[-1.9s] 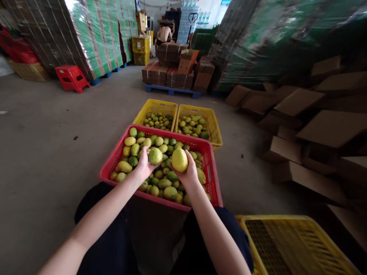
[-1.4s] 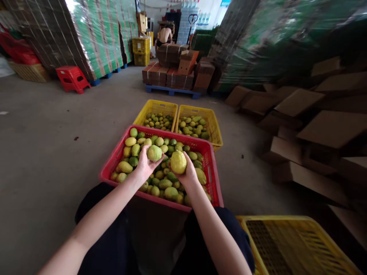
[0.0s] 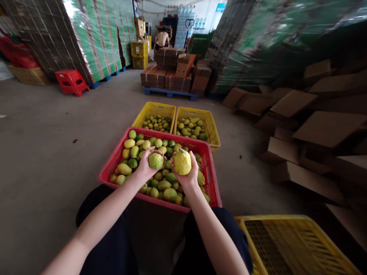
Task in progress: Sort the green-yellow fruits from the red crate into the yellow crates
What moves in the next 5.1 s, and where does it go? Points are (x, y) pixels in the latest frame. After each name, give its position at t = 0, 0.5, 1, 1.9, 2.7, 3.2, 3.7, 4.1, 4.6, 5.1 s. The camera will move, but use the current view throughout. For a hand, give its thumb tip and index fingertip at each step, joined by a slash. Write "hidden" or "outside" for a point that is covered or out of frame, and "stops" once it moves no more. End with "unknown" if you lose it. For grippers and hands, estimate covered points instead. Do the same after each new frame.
light green lemon: (156, 160) (155, 166) (152, 158) (163, 212) hidden hidden hidden hidden hidden hidden
large yellow lemon: (182, 163) (182, 174) (180, 162) (197, 162) (177, 175) (196, 138) hidden hidden hidden hidden
bumpy yellow-green lemon: hidden hidden hidden hidden hidden hidden hidden (174, 178) (179, 170) (185, 171)
left hand: (155, 148)/(157, 151) (159, 151)/(157, 159) (150, 148)/(155, 147) (173, 210)/(170, 215) (150, 185)/(151, 186) (148, 182)/(149, 184) (150, 181)/(151, 182) (148, 159)/(148, 150) (176, 175)/(184, 157) unknown
right hand: (187, 151)/(181, 150) (183, 160)/(176, 165) (185, 152)/(178, 150) (202, 154)/(196, 152) (176, 165)/(175, 167) (208, 132)/(203, 134) (173, 177)/(179, 172) (168, 178)/(177, 174) (178, 159)/(170, 165) (185, 161)/(183, 163)

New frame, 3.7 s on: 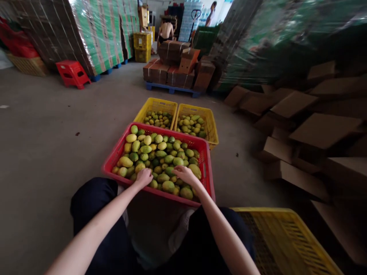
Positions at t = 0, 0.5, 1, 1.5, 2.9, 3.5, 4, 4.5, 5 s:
bumpy yellow-green lemon: hidden (173, 171) (178, 164) (184, 166) (181, 151) (181, 158) (179, 155) (176, 161) (181, 152)
pale green oval lemon: hidden hidden hidden hidden (165, 148) (165, 154) (163, 152) (163, 159) (167, 149)
left hand: (150, 174)/(151, 175) (149, 154)/(149, 145) (176, 168)/(183, 152) unknown
right hand: (172, 171)/(178, 166) (167, 172)/(177, 168) (178, 155)/(170, 160) (184, 157)/(182, 158) (173, 157)/(180, 146) (171, 160)/(182, 152) (172, 159)/(180, 152) (176, 149)/(174, 155) (183, 153)/(183, 146)

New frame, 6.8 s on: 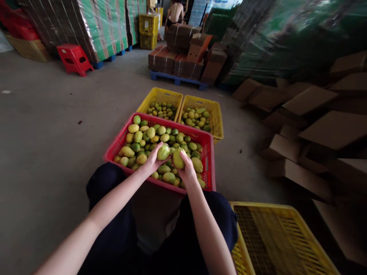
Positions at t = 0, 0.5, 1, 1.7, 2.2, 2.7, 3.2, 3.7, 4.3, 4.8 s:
bumpy yellow-green lemon: (179, 158) (180, 154) (179, 164) (180, 162) (179, 155) (183, 156) (182, 153) (183, 153) (181, 153) (177, 166)
pale green oval lemon: (163, 152) (164, 147) (163, 156) (162, 154) (162, 149) (161, 149) (161, 144) (167, 146) (163, 147) (158, 154)
left hand: (161, 143)/(165, 144) (162, 138)/(166, 139) (162, 144)/(165, 151) (162, 142)/(163, 148) (157, 138)/(164, 140) (159, 139)/(166, 140) (155, 137)/(159, 133) (159, 136)/(165, 136) (158, 140)/(161, 137) (156, 147)/(158, 148)
right hand: (180, 149)/(178, 151) (189, 146)/(180, 147) (183, 152)/(175, 157) (186, 150)/(177, 155) (187, 147)/(178, 146) (188, 148)/(180, 147) (193, 147)/(188, 140) (194, 147)/(189, 141) (189, 147)/(184, 140) (180, 158)/(179, 158)

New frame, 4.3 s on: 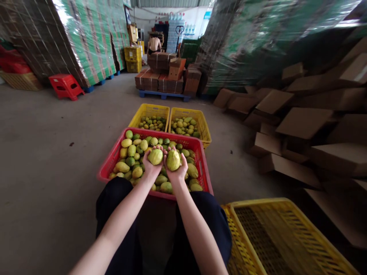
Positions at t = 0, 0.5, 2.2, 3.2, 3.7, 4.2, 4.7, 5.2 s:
bumpy yellow-green lemon: (173, 160) (172, 174) (194, 122) hidden hidden hidden hidden hidden
pale green oval lemon: (155, 157) (152, 164) hidden hidden hidden hidden hidden hidden
ridged yellow lemon: hidden hidden hidden (174, 166) (178, 164) (177, 163) (173, 160) (176, 155)
left hand: (150, 151)/(152, 148) (149, 157)/(151, 159) (140, 176)/(138, 171) (148, 159)/(148, 159) (136, 177)/(143, 172) (148, 180)/(149, 176) (155, 146)/(157, 151) (166, 158)/(162, 142)
right hand: (179, 153)/(174, 147) (174, 166)/(173, 166) (192, 141)/(188, 140) (174, 158)/(173, 160) (178, 157)/(177, 158) (177, 156)/(176, 157) (177, 154)/(174, 155) (173, 160)/(181, 148)

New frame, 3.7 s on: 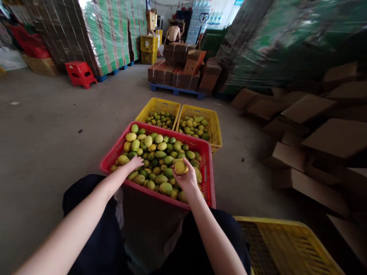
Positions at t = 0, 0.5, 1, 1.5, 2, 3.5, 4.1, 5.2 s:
ridged yellow lemon: (181, 167) (180, 165) (176, 162) (180, 157) (179, 154) (183, 154) (181, 154) (177, 149)
smooth bright green lemon: hidden hidden (160, 148) (164, 149) (164, 150) (165, 153) (164, 154) (157, 137)
left hand: (136, 172)/(144, 168) (148, 177)/(149, 173) (159, 144)/(161, 150) (168, 160)/(166, 141) (169, 160)/(163, 143) (169, 163)/(167, 145) (168, 155)/(166, 148) (153, 132)/(159, 133)
right hand: (182, 159)/(180, 160) (181, 158)/(180, 158) (181, 156)/(178, 156) (176, 163)/(186, 151) (173, 159)/(182, 150) (176, 159)/(189, 149) (175, 159)/(185, 149) (181, 142)/(178, 143)

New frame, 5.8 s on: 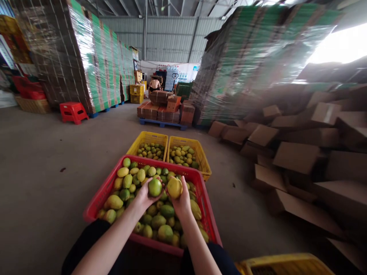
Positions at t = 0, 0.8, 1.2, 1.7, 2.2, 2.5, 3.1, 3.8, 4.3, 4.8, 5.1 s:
left hand: (154, 176)/(157, 176) (150, 173)/(156, 173) (152, 172)/(157, 172) (153, 172)/(158, 173) (147, 174)/(156, 173) (150, 176)/(156, 174) (148, 175)/(155, 175) (150, 172)/(154, 173) (150, 172)/(156, 172) (150, 174)/(151, 171) (153, 173)/(157, 172)
right hand: (179, 176)/(174, 179) (179, 176)/(174, 179) (179, 176)/(175, 179) (179, 177)/(172, 182) (179, 179)/(172, 178) (176, 183)/(172, 181) (181, 180)/(173, 181) (176, 177)/(172, 180) (178, 176)/(171, 178) (184, 181)/(180, 177) (188, 181)/(185, 177)

